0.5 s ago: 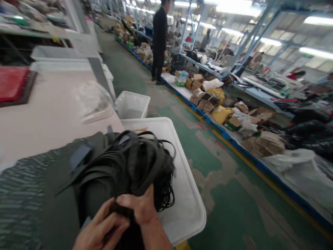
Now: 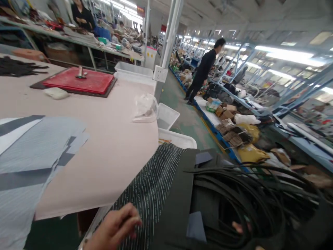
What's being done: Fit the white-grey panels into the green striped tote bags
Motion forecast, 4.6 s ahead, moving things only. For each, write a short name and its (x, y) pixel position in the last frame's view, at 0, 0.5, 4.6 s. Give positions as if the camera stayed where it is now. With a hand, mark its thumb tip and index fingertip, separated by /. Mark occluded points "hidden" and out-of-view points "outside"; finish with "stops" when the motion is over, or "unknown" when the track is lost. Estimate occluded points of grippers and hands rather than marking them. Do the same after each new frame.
stack of green striped bag panels with handles: (203, 201) (240, 200) hidden
long beige tape strip: hidden (105, 210) outside
left hand: (134, 205)/(133, 215) (131, 173)/(128, 176) outside
right hand: (248, 233)/(257, 213) (257, 236)/(270, 228) outside

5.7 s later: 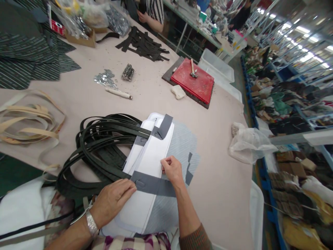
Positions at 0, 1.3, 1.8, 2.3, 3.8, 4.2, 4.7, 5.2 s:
green striped bag panel with white-grey back: (156, 174) (210, 193) (208, 189) (208, 189) (208, 189) (208, 189) hidden hidden
green striped bag panel with white-grey back: hidden (156, 176) (156, 176) (156, 176) (156, 176) (159, 175) (215, 189) (207, 186)
long beige tape strip: (86, 205) outside (158, 246) (147, 233) (75, 219) (100, 235) outside (153, 248)
left hand: (135, 188)/(133, 194) outside outside (148, 239)/(143, 236) (127, 209)/(124, 218) (123, 244)/(126, 243) outside outside
right hand: (162, 161)/(164, 161) (247, 201)/(244, 195) (204, 239)/(198, 228) (153, 238)/(148, 240) (162, 162)/(165, 161) (115, 181)/(120, 175) (257, 199)/(251, 192) (178, 249)/(174, 238)

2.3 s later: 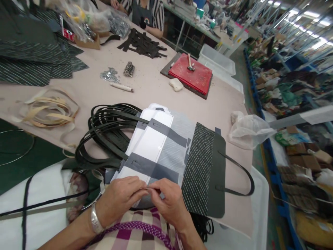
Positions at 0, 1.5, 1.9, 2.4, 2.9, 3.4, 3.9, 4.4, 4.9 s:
green striped bag panel with white-grey back: (158, 153) (158, 153) (159, 155) (211, 167) (206, 168) stops
long beige tape strip: (147, 187) (90, 178) (110, 186) (141, 198) (151, 195) (142, 181) (91, 175) (89, 175) (83, 180)
left hand: (147, 191)/(144, 192) (130, 174)/(129, 183) (128, 195)/(130, 197) (145, 200)/(133, 204) (157, 204)/(142, 200) (141, 182)/(139, 186) (130, 173)/(129, 179) (125, 173)/(127, 178) (117, 204)/(121, 207)
right hand: (151, 190)/(147, 191) (160, 142)/(163, 142) (120, 154)/(125, 151) (245, 166)/(242, 163) (171, 195)/(167, 188) (146, 183)/(142, 185) (153, 147)/(151, 150) (152, 148)/(158, 145) (110, 171)/(113, 164)

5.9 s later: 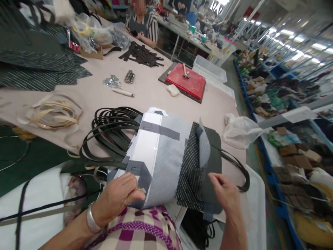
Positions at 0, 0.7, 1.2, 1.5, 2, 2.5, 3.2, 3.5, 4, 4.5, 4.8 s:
green striped bag panel with white-grey back: (156, 156) (156, 156) (156, 156) (156, 156) (150, 146) (158, 149) (201, 165) stops
long beige tape strip: (140, 190) (136, 179) (127, 170) (122, 170) (92, 172) (121, 195) (148, 190) (142, 185) (92, 168) (81, 166) (75, 168)
left hand: (145, 193)/(134, 196) (135, 181)/(133, 186) (129, 171)/(129, 177) (122, 173)/(125, 176) (115, 185)/(116, 191) (118, 197)/(113, 207) (150, 197)/(138, 197) (144, 188)/(138, 192) (132, 176)/(131, 182) (119, 176)/(119, 182) (112, 186)/(116, 188)
right hand: (210, 177)/(208, 177) (141, 182)/(137, 182) (155, 146)/(155, 149) (154, 147)/(155, 149) (125, 158)/(128, 153) (157, 146)/(155, 144) (175, 186)/(172, 180) (148, 188)/(143, 191) (155, 147)/(154, 151) (153, 148)/(158, 145) (139, 147)/(143, 145)

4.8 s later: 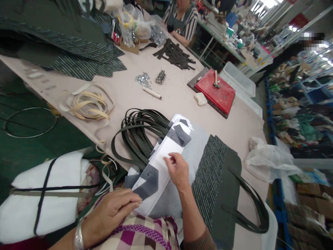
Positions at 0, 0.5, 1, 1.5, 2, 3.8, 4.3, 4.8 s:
green striped bag panel with white-grey back: (169, 170) (174, 174) (217, 189) (218, 190) (218, 190) (218, 190) (218, 190) hidden
green striped bag panel with white-grey back: hidden hidden (178, 168) (178, 168) (178, 168) (172, 169) (174, 170) (222, 197)
long beige tape strip: (107, 174) (107, 187) (166, 224) (171, 219) (129, 180) (128, 191) (148, 198) (168, 204)
left hand: (139, 203)/(141, 205) (144, 224)/(144, 228) (170, 228)/(156, 228) (174, 224)/(163, 222) (166, 203)/(161, 210) (167, 221)/(160, 227) unknown
right hand: (163, 160)/(167, 157) (171, 166)/(168, 163) (261, 219)/(260, 220) (177, 224)/(172, 223) (188, 167)/(184, 167) (144, 167)/(151, 165) (180, 165)/(177, 160) (300, 233)/(294, 229)

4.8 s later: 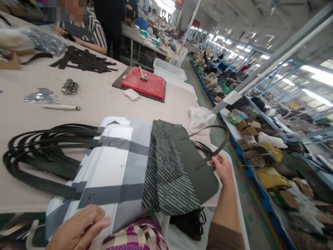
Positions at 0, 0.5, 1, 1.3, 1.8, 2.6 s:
green striped bag panel with white-grey back: (114, 174) (114, 174) (114, 174) (114, 174) (114, 174) (113, 166)
long beige tape strip: (83, 211) (111, 201) (103, 192) (22, 208) (8, 217) outside
right hand: (216, 155)/(216, 155) (116, 204)/(110, 200) (108, 190)/(105, 194) (123, 166)/(123, 171) (122, 166)/(123, 170) (64, 199)/(72, 188)

